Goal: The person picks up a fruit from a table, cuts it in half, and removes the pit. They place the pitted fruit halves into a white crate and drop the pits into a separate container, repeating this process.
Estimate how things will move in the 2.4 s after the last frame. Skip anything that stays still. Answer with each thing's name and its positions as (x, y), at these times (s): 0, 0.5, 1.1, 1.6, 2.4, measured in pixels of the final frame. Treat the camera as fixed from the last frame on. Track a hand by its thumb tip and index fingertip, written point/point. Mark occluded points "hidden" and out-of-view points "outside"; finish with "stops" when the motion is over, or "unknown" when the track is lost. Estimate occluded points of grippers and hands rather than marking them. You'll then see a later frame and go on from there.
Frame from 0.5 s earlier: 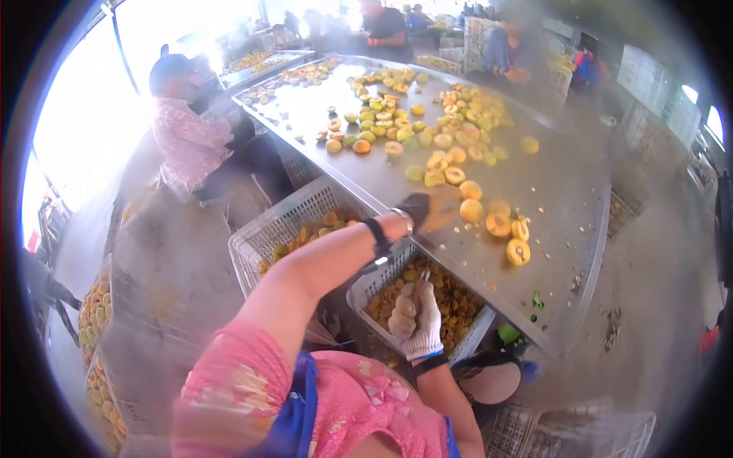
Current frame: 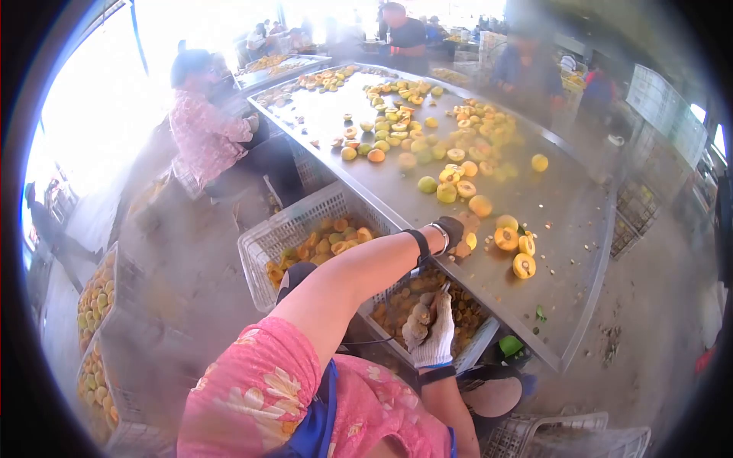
yellow peach half: (468, 240) (420, 244) (398, 280) (394, 281) (366, 301)
small metal pitting knife: (443, 290) (428, 281) (407, 291) hidden hidden
left hand: (471, 246)/(473, 225) (415, 233)/(428, 232) (407, 288)/(410, 264) (390, 254)/(408, 273) (379, 273)/(385, 301)
right hand: (449, 296)/(428, 299) (422, 295)/(423, 285) (398, 298)/(406, 295) (388, 302)/(397, 298) (378, 309)/(363, 318)

